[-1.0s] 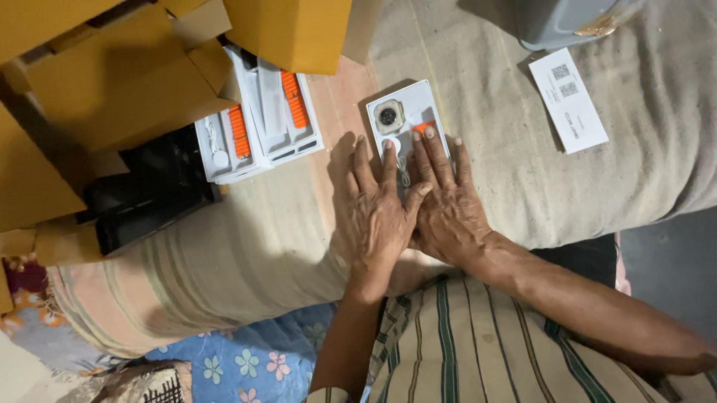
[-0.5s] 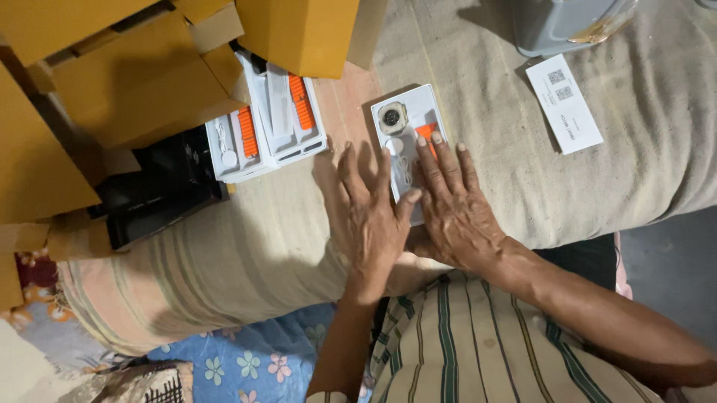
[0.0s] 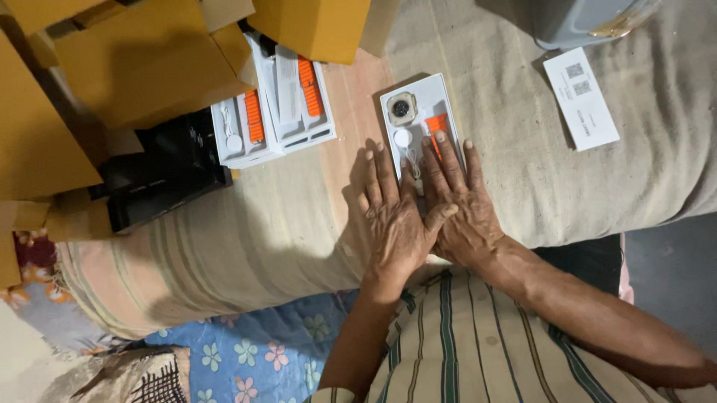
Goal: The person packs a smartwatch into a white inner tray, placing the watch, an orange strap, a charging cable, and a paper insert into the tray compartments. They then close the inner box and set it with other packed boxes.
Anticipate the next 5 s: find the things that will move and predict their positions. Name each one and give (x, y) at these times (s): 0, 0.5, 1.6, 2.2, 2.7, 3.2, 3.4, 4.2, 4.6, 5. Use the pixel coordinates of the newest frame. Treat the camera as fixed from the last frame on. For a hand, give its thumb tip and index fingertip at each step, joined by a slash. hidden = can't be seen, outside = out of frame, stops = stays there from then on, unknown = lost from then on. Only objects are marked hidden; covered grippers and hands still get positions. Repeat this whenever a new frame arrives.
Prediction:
white smartwatch tray with watch and orange strap: (425, 142) (425, 142) (425, 142) (425, 142) (425, 142) (425, 142) (445, 166) (473, 136) (469, 135) (466, 108)
white paper insert with QR codes: (581, 98) (581, 98) (581, 98) (581, 98) (581, 98) (581, 98) (581, 98) (587, 95) (605, 93) (602, 90)
left hand: (456, 206)/(404, 159) (455, 196)/(403, 151) (464, 227)/(410, 176) (474, 262)/(413, 193) (483, 217)/(414, 147) (490, 159)/(441, 104) (498, 155)/(448, 99) (467, 177)/(521, 83) (491, 185)/(500, 78) (419, 89)/(491, 63)
right hand: (417, 217)/(413, 162) (409, 232)/(413, 158) (426, 206)/(424, 148) (428, 240)/(423, 196) (489, 249)/(507, 213) (499, 242)/(517, 200) (505, 244)/(522, 203) (612, 126)/(651, 79) (612, 123)/(671, 79) (604, 126)/(662, 81)

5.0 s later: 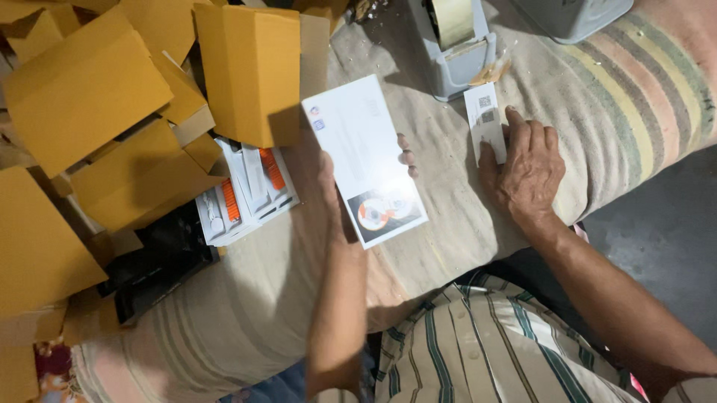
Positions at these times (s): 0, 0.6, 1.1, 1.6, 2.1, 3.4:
white smartwatch tray with watch and orange strap: (365, 161) (386, 164) (406, 146) (400, 153) (403, 161) (399, 165)
white paper insert with QR codes: (485, 123) (485, 123) (483, 123) (483, 124) (484, 124) (485, 145)
left hand: (319, 158)/(377, 127) (375, 151)/(409, 139) (439, 171)/(380, 94) (426, 182)/(401, 103) (438, 191)/(400, 134) (415, 209)/(399, 176)
right hand: (487, 150)/(510, 111) (487, 150)/(511, 111) (486, 151)/(508, 112) (485, 151)/(508, 112) (487, 149)/(508, 112) (489, 174)/(512, 120)

